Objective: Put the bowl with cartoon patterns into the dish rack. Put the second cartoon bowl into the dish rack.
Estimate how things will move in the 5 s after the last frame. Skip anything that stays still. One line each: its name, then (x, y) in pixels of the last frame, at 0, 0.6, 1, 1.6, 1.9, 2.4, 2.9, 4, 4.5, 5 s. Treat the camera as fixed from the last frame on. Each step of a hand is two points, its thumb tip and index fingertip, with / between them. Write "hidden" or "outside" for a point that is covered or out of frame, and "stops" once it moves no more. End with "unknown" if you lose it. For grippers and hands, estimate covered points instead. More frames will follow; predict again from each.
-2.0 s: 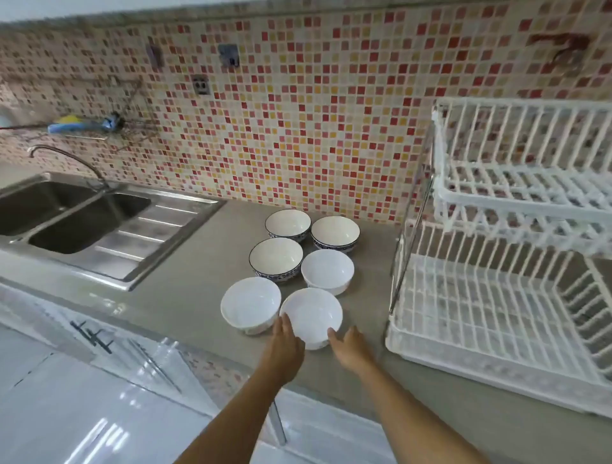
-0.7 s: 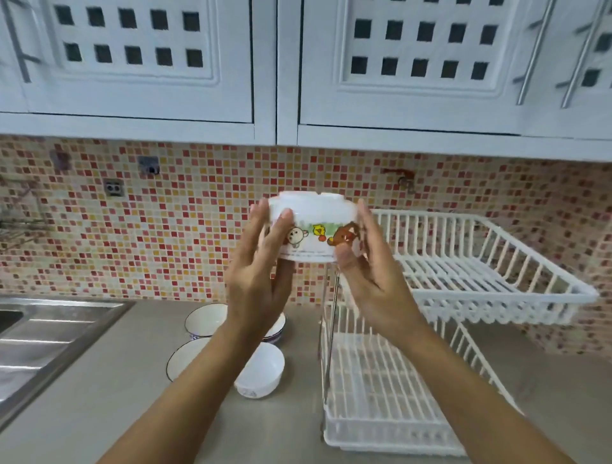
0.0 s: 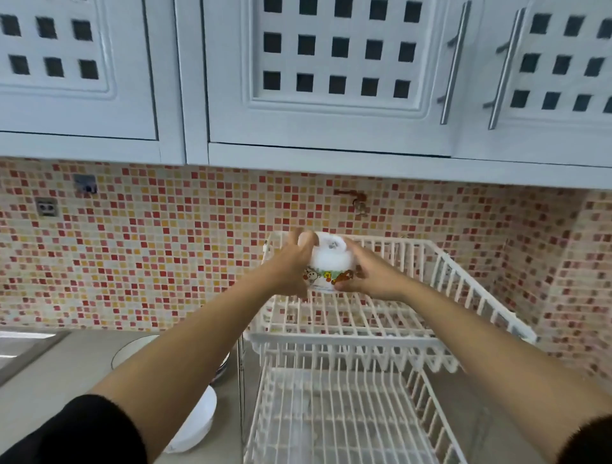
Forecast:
white cartoon bowl: (330, 262) (324, 285) (308, 294) (308, 294) (308, 294) (308, 294) (308, 294) (308, 294) (308, 294) hidden
white cartoon bowl: hidden hidden outside outside outside outside (130, 369) (321, 272) (316, 280) (320, 281)
left hand: (307, 295)/(315, 241) (307, 317)/(309, 272) (263, 258)/(264, 222) (46, 411)/(47, 372) outside outside (4, 387)/(23, 378) (312, 250)/(298, 242) (301, 251)/(286, 240) (143, 286)/(141, 273)
right hand: (327, 288)/(335, 237) (329, 307)/(332, 259) (290, 262)/(303, 228) (73, 421)/(109, 378) outside/(105, 450) outside (85, 377)/(115, 367) (331, 297)/(337, 243) (320, 295)/(328, 240) (161, 288)/(189, 252)

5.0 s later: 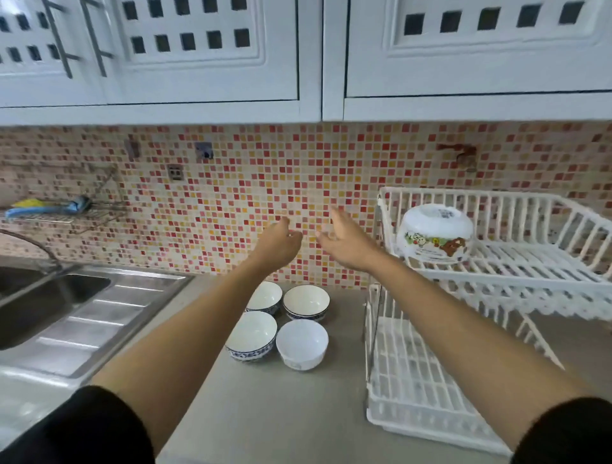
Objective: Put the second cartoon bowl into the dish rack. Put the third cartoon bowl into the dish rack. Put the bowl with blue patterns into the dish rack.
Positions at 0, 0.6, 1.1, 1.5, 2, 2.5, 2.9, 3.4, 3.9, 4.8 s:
white cartoon bowl: (302, 344) (302, 346) (308, 354) (304, 347) (329, 244) (455, 206) (451, 231) (452, 228) (445, 230) hidden
left hand: (299, 228)/(289, 218) (277, 346)/(275, 346) (286, 336)/(284, 341) (276, 313)/(287, 325) (295, 220)/(300, 219) (445, 156)/(434, 173) (454, 185)/(438, 198) (420, 177)/(401, 173) (270, 253)/(262, 247) (230, 332)/(217, 324)
right hand: (315, 229)/(328, 201) (315, 326)/(331, 320) (326, 354)/(329, 340) (331, 328)/(335, 324) (334, 273)/(368, 212) (476, 254)/(491, 164) (478, 267)/(462, 196) (472, 236)/(473, 170) (294, 268)/(304, 236) (270, 324)/(276, 329)

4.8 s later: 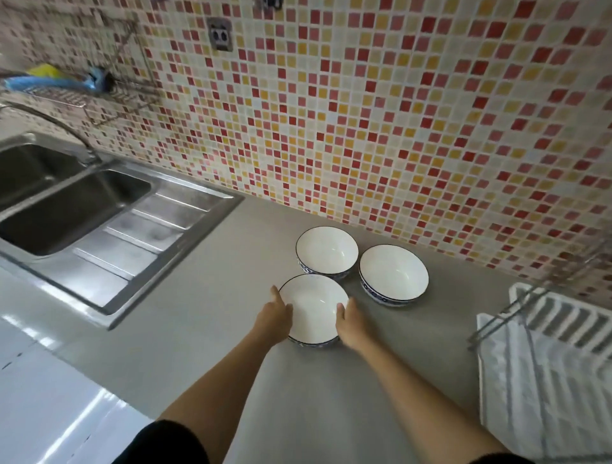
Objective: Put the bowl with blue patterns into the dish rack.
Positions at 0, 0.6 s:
blue floral bowl: (313, 309) (320, 321)
left hand: (286, 304)/(269, 286) (269, 297)/(271, 265)
right hand: (340, 303)/(346, 307) (370, 314)/(370, 284)

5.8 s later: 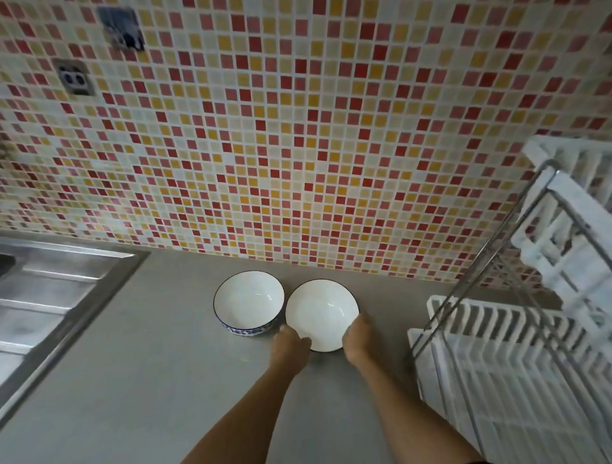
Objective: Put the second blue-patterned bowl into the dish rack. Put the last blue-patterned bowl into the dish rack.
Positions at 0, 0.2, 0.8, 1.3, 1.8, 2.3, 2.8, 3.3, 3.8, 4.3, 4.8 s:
bowl with blue geometric band: (322, 315) (321, 347) outside hidden hidden outside outside outside outside stops
left hand: (303, 339)/(286, 329) (284, 356)/(269, 315) outside unknown
right hand: (353, 330)/(360, 320) (356, 351)/(354, 348) outside/(435, 459) unknown

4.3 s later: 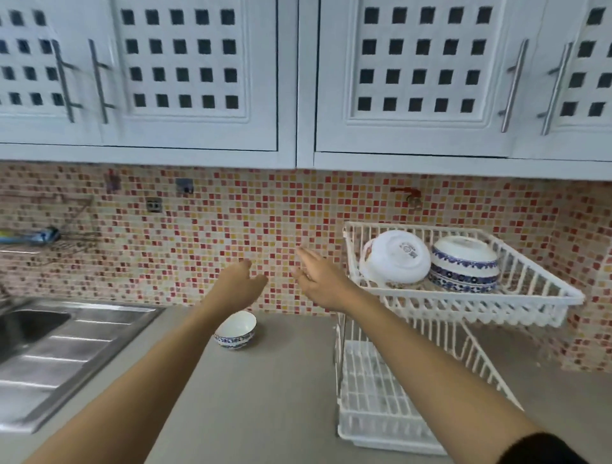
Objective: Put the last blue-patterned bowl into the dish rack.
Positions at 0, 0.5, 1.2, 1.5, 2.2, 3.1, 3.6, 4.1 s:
blue floral bowl: (234, 329) (234, 329) (235, 325) (235, 326) (215, 322) (427, 199) (527, 229) (499, 253)
left hand: (262, 271)/(249, 261) (218, 327)/(205, 327) (224, 330)/(208, 331) (222, 336)/(206, 324) (191, 318)/(188, 304) (389, 202)/(378, 190) (512, 203)/(475, 211) (494, 218)/(482, 227)
right hand: (288, 268)/(294, 246) (240, 315)/(260, 301) (248, 323)/(258, 323) (253, 329)/(258, 325) (234, 322)/(242, 308) (479, 214)/(465, 174) (556, 258)/(557, 190) (508, 293)/(513, 220)

